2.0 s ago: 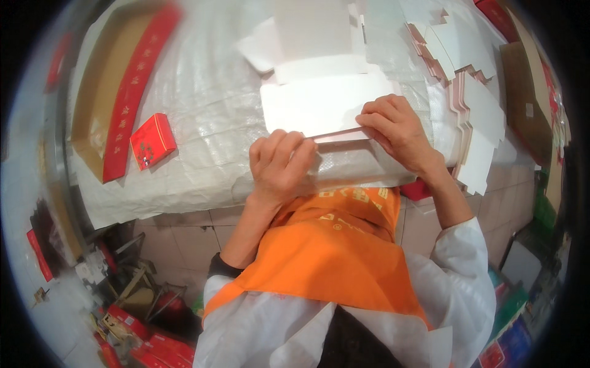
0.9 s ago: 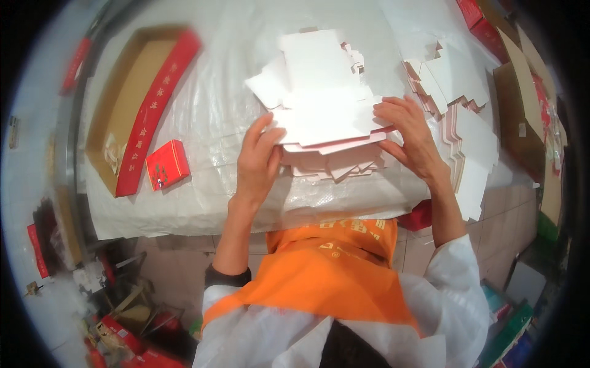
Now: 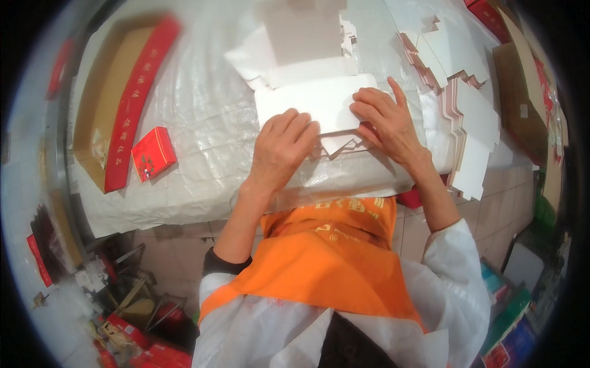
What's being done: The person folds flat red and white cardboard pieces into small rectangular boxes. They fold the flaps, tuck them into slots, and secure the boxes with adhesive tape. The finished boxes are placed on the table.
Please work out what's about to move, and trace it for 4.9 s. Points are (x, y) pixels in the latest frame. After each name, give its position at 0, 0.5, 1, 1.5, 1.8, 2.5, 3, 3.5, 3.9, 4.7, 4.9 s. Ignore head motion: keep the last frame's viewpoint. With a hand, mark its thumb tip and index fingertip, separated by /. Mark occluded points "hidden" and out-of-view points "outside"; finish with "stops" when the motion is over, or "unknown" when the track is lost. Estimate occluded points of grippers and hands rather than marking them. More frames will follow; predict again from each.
red and white folding carton: (313, 83) (315, 81) (314, 81) (315, 79) (315, 75) (313, 75) (314, 74) (313, 73) (315, 75) (311, 71) (314, 65)
left hand: (307, 138)/(313, 126) (310, 138)/(312, 130) (308, 137)/(314, 127) (310, 129)/(314, 123) (313, 123)/(310, 123) (314, 122)/(313, 121) (312, 120)/(310, 112) (309, 122)/(309, 111) (304, 122)/(304, 110) (289, 119)/(287, 114) (292, 109)/(289, 104)
right hand: (364, 126)/(360, 110) (357, 127)/(359, 114) (354, 131)/(356, 120) (341, 128)/(343, 119) (339, 122)/(340, 118) (335, 118)/(340, 111) (334, 119)/(337, 106) (339, 118)/(337, 108) (342, 117)/(343, 103) stops

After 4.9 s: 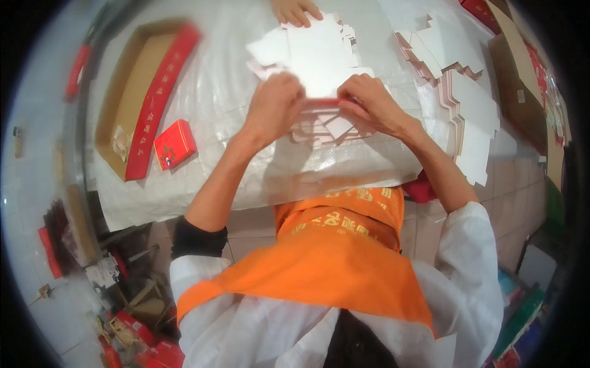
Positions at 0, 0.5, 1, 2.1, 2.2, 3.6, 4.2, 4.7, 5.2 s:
red and white folding carton: (319, 64) (322, 52) (371, 46) (371, 46) (371, 46) (315, 81) (314, 80) (314, 77) (314, 58)
flat white carton blank: hidden (317, 89) (315, 88) (315, 64) (318, 65) hidden hidden hidden hidden
left hand: (301, 102)/(298, 98) (318, 120)/(323, 108) (318, 115)/(322, 110) (302, 113)/(299, 109) (301, 122)/(305, 114) (308, 127)/(308, 113) (307, 126)/(309, 114) (311, 126)/(314, 118) (317, 110)/(316, 96)
right hand: (345, 105)/(344, 98) (353, 65)/(354, 64) (348, 113)/(348, 105) (350, 110)/(352, 104) (358, 111)/(357, 102) (351, 121)/(342, 99) (350, 117)/(340, 98) (349, 118)/(344, 105) (344, 98)/(343, 91)

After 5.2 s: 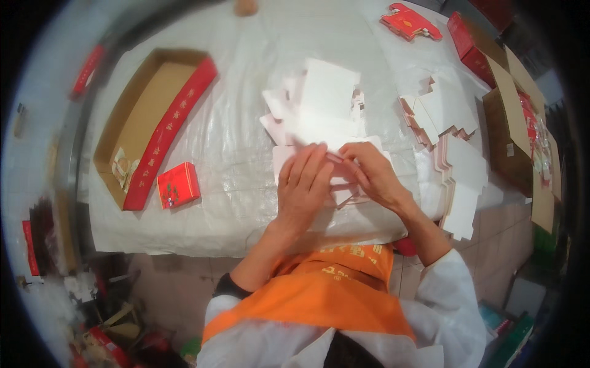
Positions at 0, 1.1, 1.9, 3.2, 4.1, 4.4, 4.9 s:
red and white folding carton: (326, 124) (324, 164) (332, 170) (340, 161) (343, 160) (344, 156) (339, 158)
left hand: (324, 176)/(326, 164) (300, 175)/(307, 163) (348, 191)/(310, 140) (348, 200)/(313, 154) (352, 200)/(339, 163) (354, 203)/(357, 178) (348, 205)/(352, 178)
right hand: (350, 165)/(349, 158) (381, 157)/(375, 131) (360, 172)/(350, 141) (365, 172)/(370, 134) (371, 169)/(373, 134) (378, 167)/(376, 140) (363, 172)/(369, 140)

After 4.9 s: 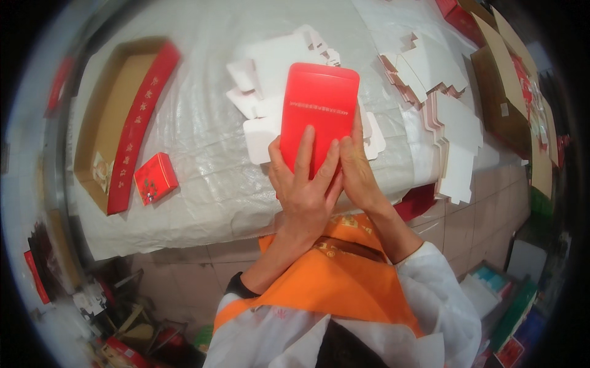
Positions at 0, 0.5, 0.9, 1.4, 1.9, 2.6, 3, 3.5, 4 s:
red and white folding carton: (318, 124) (320, 127) (322, 127) (324, 128) (327, 129) (321, 137) (311, 160) (315, 145) (324, 157)
left hand: (334, 175)/(334, 145) (339, 170)/(335, 140) (338, 170)/(331, 138) (338, 171)/(331, 139) (343, 178)/(343, 146) (301, 179)/(318, 153) (289, 203)/(295, 184) (226, 168)/(271, 168) (284, 151)/(294, 157)
right hand: (345, 137)/(350, 101) (356, 127)/(349, 99) unknown

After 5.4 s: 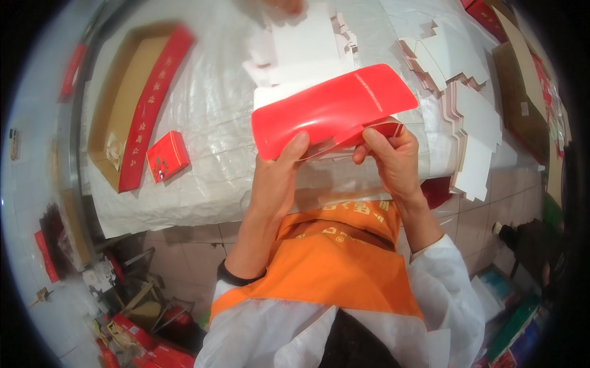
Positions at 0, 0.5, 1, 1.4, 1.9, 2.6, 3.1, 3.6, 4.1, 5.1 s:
red and white folding carton: (332, 115) (334, 118) (338, 119) (338, 127) (329, 126) (348, 144) (339, 181) (336, 219) (334, 218) (331, 229)
left hand: (300, 131)/(302, 115) (306, 142)/(313, 124) (312, 151)/(309, 129) (308, 160)/(309, 142) (271, 140)/(285, 133) (307, 163)/(290, 137) (321, 195)/(295, 155) (305, 198)/(306, 179) (309, 196)/(313, 192) (320, 214)/(319, 204)
right hand: (368, 130)/(360, 125) (361, 134)/(365, 119) (361, 135)/(374, 119) (364, 138)/(366, 129) (397, 133)/(400, 91) (357, 142)/(363, 109) (363, 171)/(362, 140) (365, 196)/(356, 181) (359, 194)/(348, 188) (348, 206)/(346, 195)

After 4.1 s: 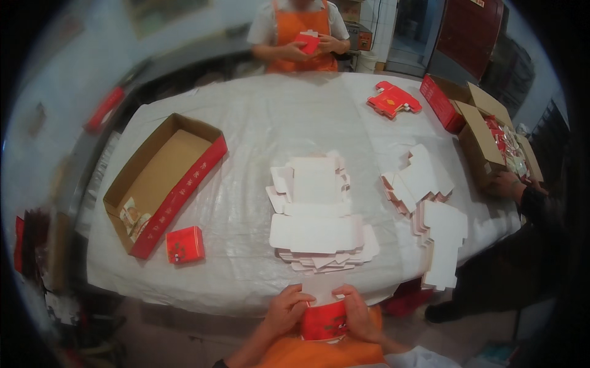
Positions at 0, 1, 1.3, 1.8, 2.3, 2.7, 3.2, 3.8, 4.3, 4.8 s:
red and white folding carton: (324, 317) (323, 323) (323, 326) (321, 328) (324, 327) (306, 319) (231, 275) (237, 272) (228, 266) (240, 246)
red-sided cardboard tray: (164, 182) (164, 182) (164, 182) (164, 182) (164, 182) (164, 182) (165, 185) (292, 131) stops
wrapped pastry packet: hidden hidden hidden hidden hidden (138, 232) (138, 232) (138, 232) (265, 135) (293, 166)
left hand: (305, 300)/(308, 298) (314, 313)/(314, 305) (314, 316)/(314, 307) (313, 317)/(315, 311) (314, 321)/(313, 314) (303, 317)/(289, 310) (218, 283)/(213, 291) (225, 281)/(217, 287) (212, 276)/(210, 278) (222, 258)/(218, 263)
right hand: (345, 298)/(336, 295) (336, 307)/(335, 299) (336, 311)/(333, 304) (338, 311)/(334, 310) (337, 315)/(331, 313) (306, 307)/(299, 304) (184, 196)/(175, 192) (251, 139)/(247, 132) (280, 135)/(279, 121) (311, 152)/(306, 145)

